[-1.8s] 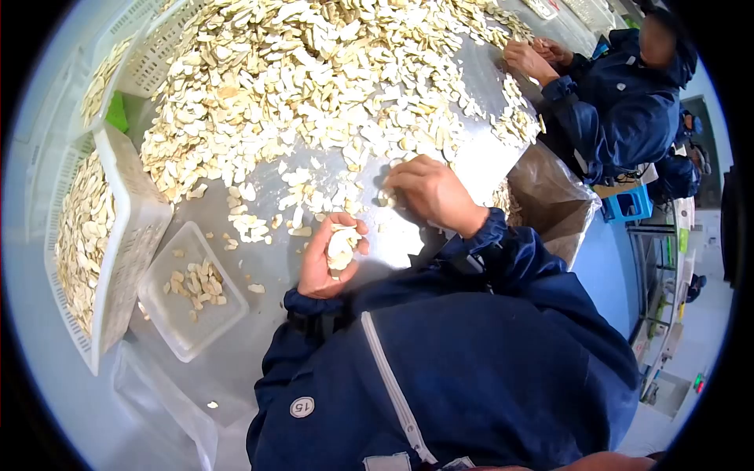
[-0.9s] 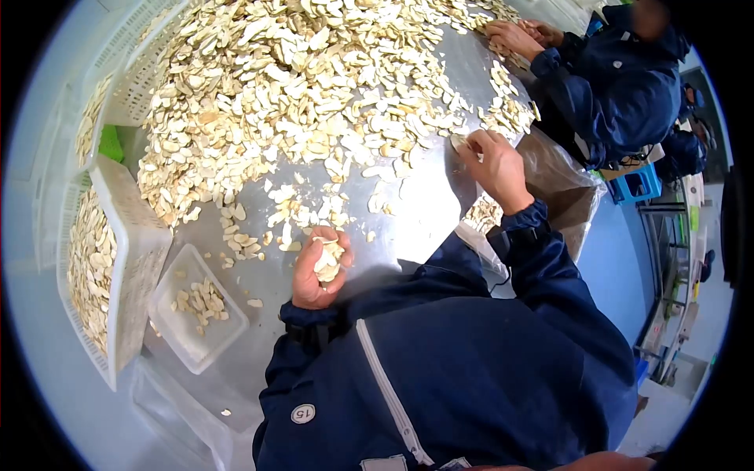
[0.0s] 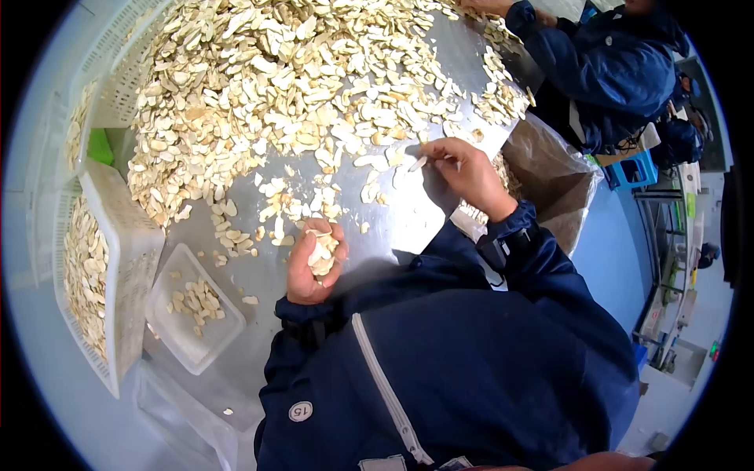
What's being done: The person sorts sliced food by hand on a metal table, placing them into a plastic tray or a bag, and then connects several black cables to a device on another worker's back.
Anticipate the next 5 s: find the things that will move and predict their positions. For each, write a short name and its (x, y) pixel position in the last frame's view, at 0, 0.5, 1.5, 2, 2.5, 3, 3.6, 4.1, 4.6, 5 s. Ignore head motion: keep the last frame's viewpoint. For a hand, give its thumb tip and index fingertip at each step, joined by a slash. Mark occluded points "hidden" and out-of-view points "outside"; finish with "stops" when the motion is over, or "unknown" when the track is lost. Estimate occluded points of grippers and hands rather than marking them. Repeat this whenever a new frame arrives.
handful of pale dried slices: (322, 253) (329, 251) (347, 243) (347, 241) (342, 240) (328, 247) (328, 243) (328, 243) stops
long white dried slice: (418, 164) (400, 178) (358, 214) (354, 214) (349, 213) (330, 222) hidden hidden hidden hidden
broad white dried slice: hidden hidden hidden hidden hidden hidden hidden (420, 124) (406, 136) (339, 230)
left hand: (306, 232)/(323, 228) (313, 229)/(331, 226) (350, 212)/(347, 209) (345, 212)/(344, 209) (340, 212)/(339, 209) (307, 223)/(317, 208) (306, 221)/(323, 212) (307, 220)/(324, 213) (306, 220)/(325, 212) (313, 216)/(337, 207)
right hand: (441, 159)/(430, 147) (426, 174)/(424, 162) (379, 211)/(367, 205) (375, 217)/(371, 213) (369, 218)/(369, 214) (433, 139)/(428, 129) (444, 120)/(441, 108) (434, 130)/(429, 122) (417, 142)/(409, 135) (382, 200)/(370, 192)

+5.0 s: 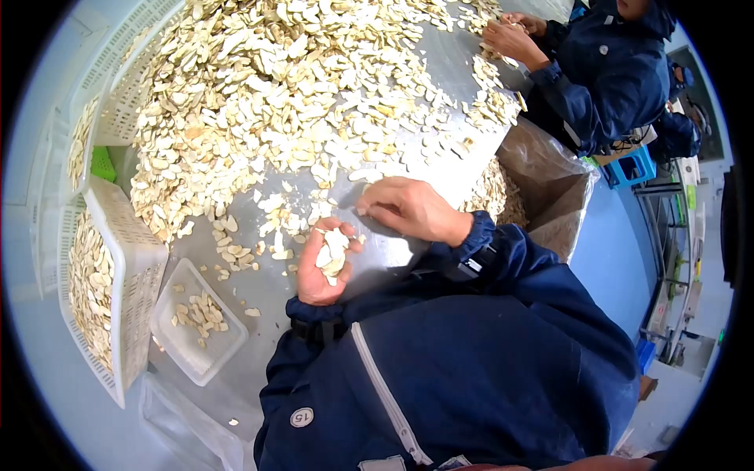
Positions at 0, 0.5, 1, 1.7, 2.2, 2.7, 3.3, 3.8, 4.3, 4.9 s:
handful of pale dried slices: (331, 256) (331, 255) (331, 254) (331, 255) (332, 248) (333, 249) (346, 239) (351, 242) (350, 242) (316, 250)
pale dried slice: hidden hidden (427, 140) (422, 133) (335, 235) hidden hidden hidden hidden hidden
oval white dried slice: hidden hidden hidden hidden hidden hidden hidden hidden (392, 158) (298, 251)
left hand: (310, 230)/(333, 221) (310, 232)/(330, 225) (311, 232)/(330, 225) (312, 231)/(331, 227) (311, 225)/(330, 219) (313, 223)/(333, 220) (324, 215)/(342, 210) (331, 216)/(350, 213) (331, 215)/(349, 210) (293, 226)/(309, 218)
right hand: (376, 212)/(364, 205) (449, 144)/(440, 136) (448, 142)/(445, 134) (429, 138)/(422, 131) (397, 169)/(391, 140) (410, 156)/(404, 144) (432, 145)/(423, 138) (389, 157)/(388, 149) (398, 166)/(393, 156) (370, 209)/(357, 195)

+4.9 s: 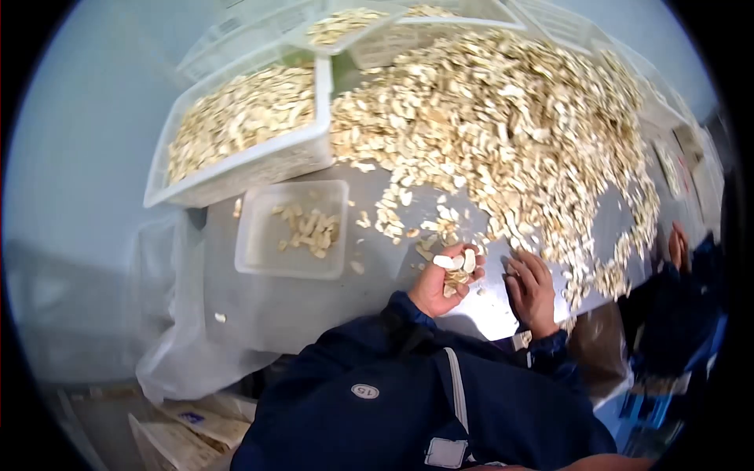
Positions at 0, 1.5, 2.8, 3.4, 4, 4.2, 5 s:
thin tan dried slice: hidden hidden hidden hidden (531, 237) (492, 198) (423, 174)
left hand: (458, 243)/(473, 248) (509, 283)/(516, 297) (506, 289)/(512, 293) (505, 281)/(512, 291) (505, 282)/(512, 293) (506, 282)/(512, 293) (512, 299)/(515, 312)
right hand: (512, 278)/(513, 262) (548, 276)/(554, 261) (423, 192)/(414, 170) (554, 239)/(556, 219) (538, 253)/(535, 237) (503, 208)/(499, 199) (450, 196)/(438, 177)

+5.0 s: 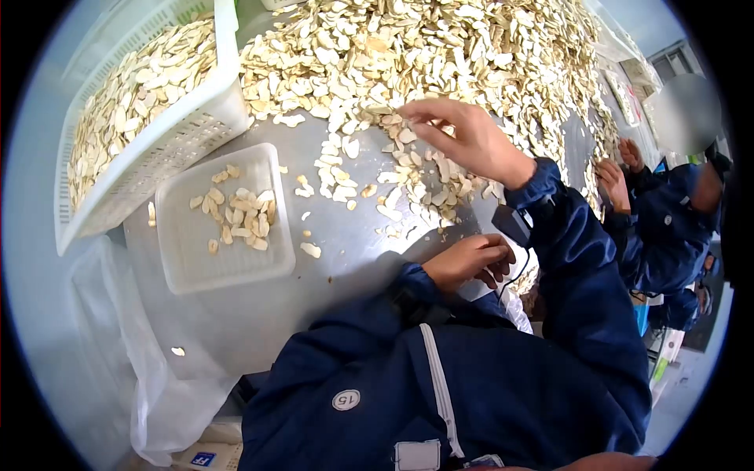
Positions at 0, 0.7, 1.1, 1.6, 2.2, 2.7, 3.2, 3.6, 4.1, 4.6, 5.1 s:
small bunch of pale dried slices: hidden hidden hidden hidden hidden (486, 239) (481, 245) (486, 244) (486, 247) (486, 251) (488, 261)
small cream dried slice: hidden hidden hidden hidden hidden hidden (528, 206) (519, 223) hidden hidden hidden
left hand: (506, 248)/(511, 260) (503, 242)/(508, 257) (501, 241)/(509, 255) (503, 241)/(508, 254) (499, 236)/(507, 251) (474, 199)/(504, 211) (489, 228)/(503, 222) (489, 210)/(506, 218) (496, 229)/(507, 233) (497, 225)/(502, 247) (513, 265)/(506, 286)
right hand: (421, 135)/(401, 112) (481, 154)/(469, 135) (480, 181)/(480, 167) (498, 188)/(499, 177) (513, 193)/(517, 185) (508, 214)/(508, 192) (531, 211)/(530, 205) (530, 224)/(522, 220) (532, 194)/(533, 185) (540, 206)/(536, 196) (538, 187)/(537, 176)

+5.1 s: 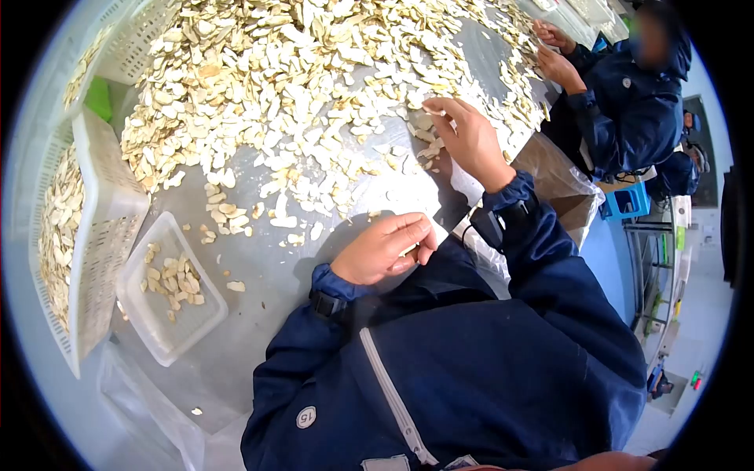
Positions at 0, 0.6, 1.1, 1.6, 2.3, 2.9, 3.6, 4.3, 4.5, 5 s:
narrow white dried slice: hidden hidden (442, 140) (381, 182) hidden hidden hidden hidden hidden hidden
left hand: (427, 224)/(430, 250) (409, 195)/(434, 220) (401, 194)/(415, 200) (369, 181)/(371, 183) (390, 189)/(400, 184) (393, 192)/(402, 190) (388, 179)/(417, 183) (404, 212)/(417, 210) stops
right hand: (435, 118)/(429, 107) (426, 186)/(422, 174) (453, 151)/(452, 141) (404, 187)/(389, 169) (511, 159)/(512, 146) (499, 154)/(497, 143) (442, 189)/(431, 171) (457, 144)/(456, 126) (511, 174)/(510, 161) (520, 147)/(517, 135)

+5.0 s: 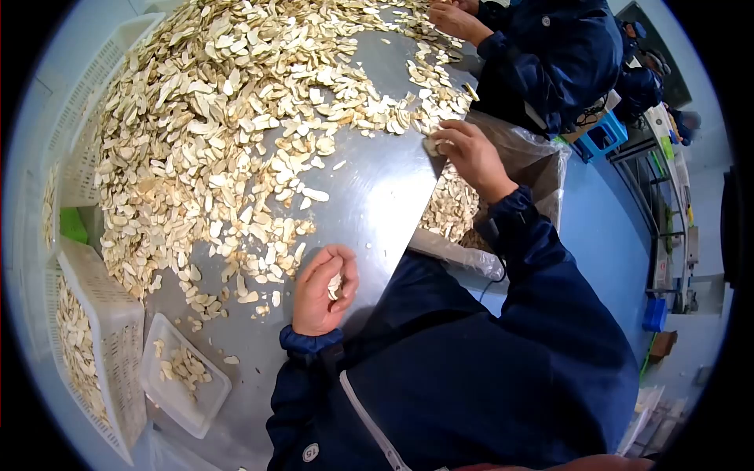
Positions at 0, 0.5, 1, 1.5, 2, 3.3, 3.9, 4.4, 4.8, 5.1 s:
left hand: (336, 258)/(348, 255) (335, 257)/(348, 254) (337, 257)/(350, 256) (338, 258)/(349, 257) (336, 258)/(349, 257) (337, 259)/(350, 257) (339, 259)/(353, 258) (315, 243)/(347, 238) (315, 249)/(341, 260) (314, 249)/(339, 266)
right hand: (445, 146)/(437, 136) (445, 134)/(446, 115) (428, 113)/(431, 108) (430, 106)/(429, 109) (414, 134)/(410, 118) (374, 178)/(361, 165) (323, 229)/(311, 221) (349, 229)/(340, 218) (363, 161)/(358, 151) (356, 185)/(354, 175)

